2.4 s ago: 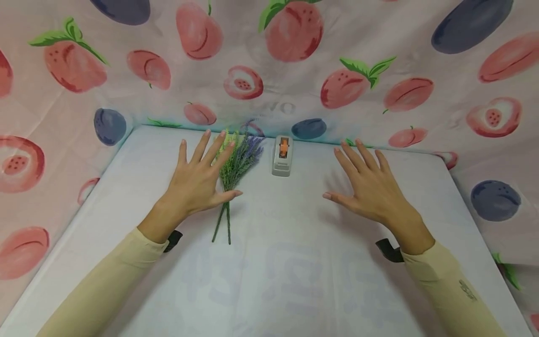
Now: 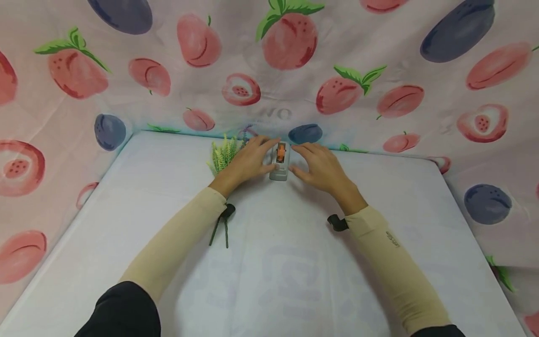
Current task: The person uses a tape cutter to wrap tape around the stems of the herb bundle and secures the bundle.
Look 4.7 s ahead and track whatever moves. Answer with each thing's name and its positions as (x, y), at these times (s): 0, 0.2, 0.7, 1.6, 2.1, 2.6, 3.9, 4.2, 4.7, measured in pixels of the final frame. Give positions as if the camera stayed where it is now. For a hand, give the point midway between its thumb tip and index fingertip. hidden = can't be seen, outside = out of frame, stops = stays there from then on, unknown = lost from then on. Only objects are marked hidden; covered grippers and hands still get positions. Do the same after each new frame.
right hand: (292, 158) (291, 158) (287, 156) (282, 152) (278, 149) (279, 148) (284, 140) stops

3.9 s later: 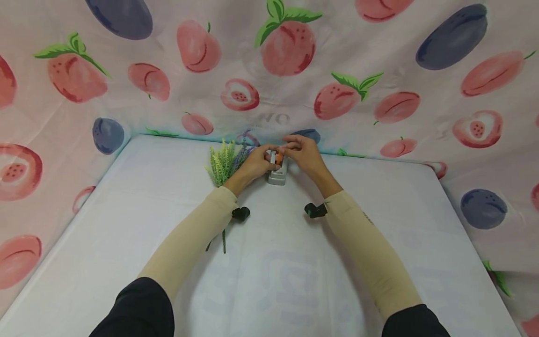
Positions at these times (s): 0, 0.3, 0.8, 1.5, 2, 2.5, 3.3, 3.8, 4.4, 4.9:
right hand: (283, 144) (284, 144) (283, 141) (286, 139) (283, 144) (282, 150) (281, 160) (281, 161) stops

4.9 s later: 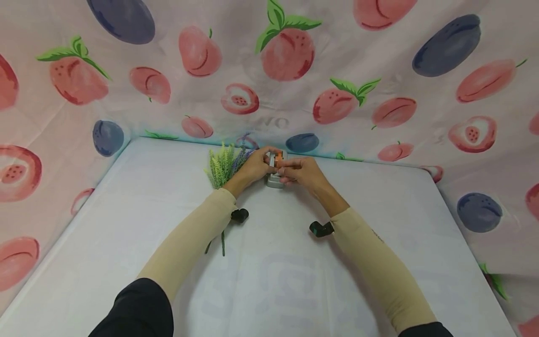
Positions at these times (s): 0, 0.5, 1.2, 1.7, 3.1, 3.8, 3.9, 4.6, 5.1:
right hand: (280, 167) (281, 169) (282, 174) (281, 176) (282, 185) (280, 190) (280, 191) (279, 199) (279, 201)

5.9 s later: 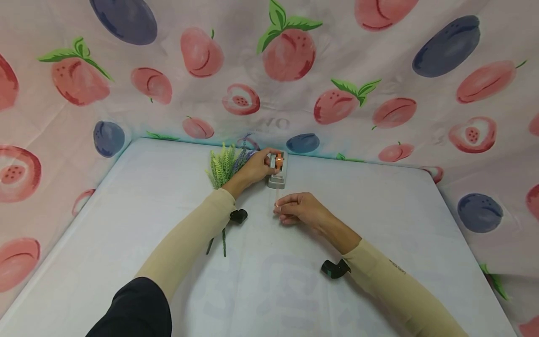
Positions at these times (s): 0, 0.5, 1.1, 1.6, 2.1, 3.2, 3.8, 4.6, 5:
strip of clear tape: (277, 190) (277, 191) (276, 193) (277, 195) (277, 196) (276, 199) stops
left hand: (282, 162) (282, 162) (282, 162) (283, 162) (282, 162) (282, 162) (283, 162) (280, 159) (271, 156)
right hand: (278, 208) (277, 210) (277, 215) (276, 221) (276, 223) (276, 230) stops

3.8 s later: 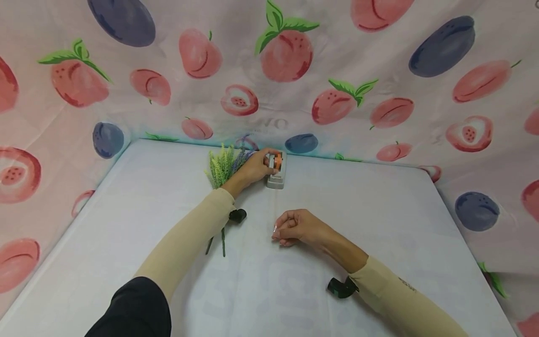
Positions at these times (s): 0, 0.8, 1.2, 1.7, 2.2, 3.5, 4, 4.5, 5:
left hand: (281, 162) (279, 159) (269, 156) (257, 161) (235, 178) (233, 208) (228, 203) (222, 202) (226, 209)

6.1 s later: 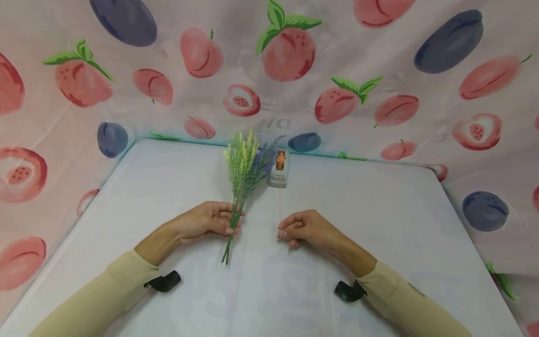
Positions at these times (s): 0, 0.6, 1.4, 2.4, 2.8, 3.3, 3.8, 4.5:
green and purple herb bundle: (242, 190) (263, 183) (300, 186) (313, 207) (313, 207) (312, 210) (313, 213) (315, 217)
left hand: (239, 222) (255, 217) (270, 209) (276, 222) (277, 220) (275, 214) stops
right hand: (283, 233) (282, 232) (280, 233) (281, 229) (281, 220) (278, 221) (290, 216) (290, 218)

